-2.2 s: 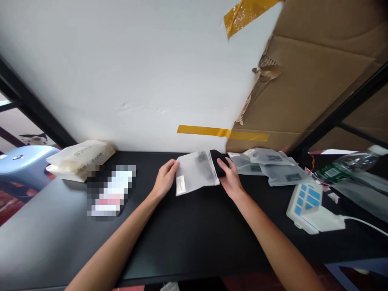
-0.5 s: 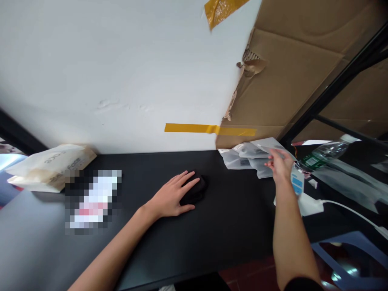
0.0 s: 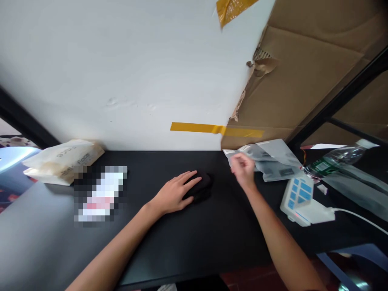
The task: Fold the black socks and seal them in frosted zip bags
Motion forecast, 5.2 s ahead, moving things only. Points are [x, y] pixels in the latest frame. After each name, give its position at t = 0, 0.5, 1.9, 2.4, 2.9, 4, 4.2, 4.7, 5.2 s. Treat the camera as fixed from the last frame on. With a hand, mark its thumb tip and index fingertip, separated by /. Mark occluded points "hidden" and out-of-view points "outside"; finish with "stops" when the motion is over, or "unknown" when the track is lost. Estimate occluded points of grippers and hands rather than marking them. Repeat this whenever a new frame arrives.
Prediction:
black sock: [201, 186] [198, 185] [182, 175] [184, 173] [186, 186] [186, 199] [184, 195] [182, 192] [186, 190]
left hand: [190, 197]/[202, 179] [191, 188]/[196, 180] [157, 162]/[153, 148] [177, 177]/[176, 166] [170, 191]/[169, 187] [178, 189]/[180, 173] [174, 168]/[172, 158] [165, 172]/[168, 176] [175, 230]/[182, 211]
right hand: [233, 159]/[234, 163] [203, 176]/[204, 180] [206, 186]/[207, 176] [214, 179]/[207, 182] [214, 189]/[211, 180] [194, 184]/[192, 174] [206, 167]/[204, 157] [215, 169]/[211, 173] [226, 204]/[220, 196]

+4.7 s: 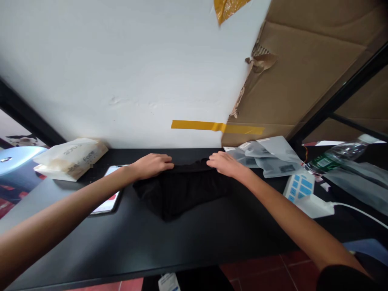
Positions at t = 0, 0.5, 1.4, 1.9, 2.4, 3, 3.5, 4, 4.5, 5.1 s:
frosted zip bag: [278, 149] [278, 149] [278, 149] [278, 149] [278, 149] [278, 149] [278, 149] [278, 149] [276, 148] [236, 146]
black sock: [183, 188] [186, 185] [186, 181] [177, 180] [189, 172] [188, 170] [180, 169] [195, 170] [197, 173] [168, 157]
left hand: [166, 168]/[169, 171] [175, 222]/[183, 205] [161, 178]/[159, 181] [164, 175]/[160, 166] [163, 157]/[164, 161] [177, 171]/[172, 177] [174, 170]/[169, 156] [191, 175]/[195, 161] [197, 185]/[195, 166] [166, 164]/[166, 155]
right hand: [215, 165]/[211, 169] [226, 199]/[219, 191] [214, 172]/[209, 173] [188, 172]/[187, 164] [159, 192]/[167, 170] [157, 187]/[160, 168] [180, 187]/[186, 167] [191, 189]/[190, 163] [254, 157]/[249, 144] [231, 157]/[223, 156]

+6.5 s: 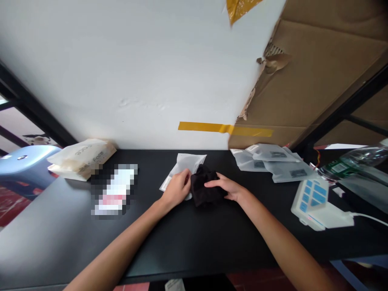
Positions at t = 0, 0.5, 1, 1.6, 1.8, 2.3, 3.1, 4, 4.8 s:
frosted zip bag: [184, 171] [196, 166] [195, 169] [207, 162] [205, 174] [199, 182] [196, 185] [186, 177] [183, 176]
black sock: [207, 186] [211, 186] [210, 185] [211, 177] [208, 180] [201, 185] [200, 186] [187, 177] [184, 177]
left hand: [192, 176]/[190, 182] [199, 186]/[203, 186] [200, 187]/[203, 187] [195, 184]/[199, 181] [209, 200]/[211, 199] [213, 204]/[213, 175] [204, 192]/[207, 173] [189, 172]/[189, 162] [193, 180]/[199, 173]
right hand: [205, 185]/[204, 177] [208, 178]/[209, 171] [207, 170]/[207, 169] [213, 165]/[217, 160] [208, 169]/[211, 169] [204, 165]/[197, 171] [210, 192]/[207, 188] [202, 186]/[197, 182] [193, 203]/[192, 205]

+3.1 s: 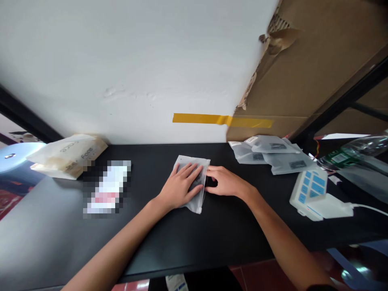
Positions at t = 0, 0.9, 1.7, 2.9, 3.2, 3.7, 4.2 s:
frosted zip bag: [191, 182] [181, 172] [178, 172] [182, 168] [191, 170] [268, 132] hidden
black sock: [196, 181] [183, 173] [180, 173] [184, 169] [192, 170] [270, 134] hidden
left hand: [201, 187]/[203, 168] [185, 167]/[184, 156] [189, 175]/[196, 168] [190, 182]/[196, 181] [191, 185]/[195, 186] [189, 177]/[191, 171] [193, 182]/[197, 179]
right hand: [207, 188]/[203, 183] [198, 181]/[194, 178] [190, 200]/[188, 202] [206, 167]/[200, 169] [211, 166]/[205, 159] [279, 144]/[277, 138] unknown

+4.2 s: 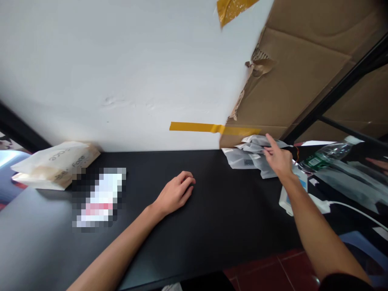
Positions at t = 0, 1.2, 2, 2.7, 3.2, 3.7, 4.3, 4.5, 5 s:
frosted zip bag: hidden [182, 166] [192, 159] [187, 167] [191, 168] [193, 182] [182, 170] [149, 156] [221, 164]
black sock: hidden [184, 169] [191, 162] [192, 172] [193, 170] [199, 177] [212, 164] [197, 181] [196, 180]
left hand: [192, 187]/[195, 184] [156, 170]/[169, 164] [168, 167]/[169, 167] [190, 184]/[187, 192] [184, 176]/[180, 167] [182, 169]/[180, 173] [163, 159]/[164, 166] [147, 151]/[148, 154] [193, 183]/[195, 176]

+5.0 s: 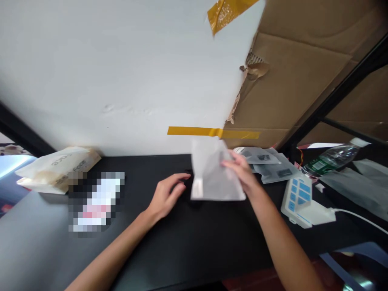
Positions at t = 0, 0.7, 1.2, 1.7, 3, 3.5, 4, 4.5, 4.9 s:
frosted zip bag: [215, 170] [272, 157] stops
black sock: [191, 186] [182, 176] [170, 174] [183, 179] [188, 194] [178, 196] [184, 201] [183, 207] [181, 204]
left hand: [187, 190]/[191, 181] [162, 168]/[158, 166] [145, 165]/[136, 153] [170, 178]/[168, 174] [163, 171]/[164, 169] [173, 224]/[179, 181] [171, 183]/[170, 167] [161, 193]/[164, 197] [164, 231]/[167, 228]
right hand: [222, 163]/[222, 153] [244, 160]/[240, 156] [197, 183]/[195, 175] [202, 181]/[204, 179] [216, 167]/[215, 163] [184, 223]/[184, 181] [203, 179]/[199, 163] [217, 181]/[212, 185] [223, 218]/[221, 217]

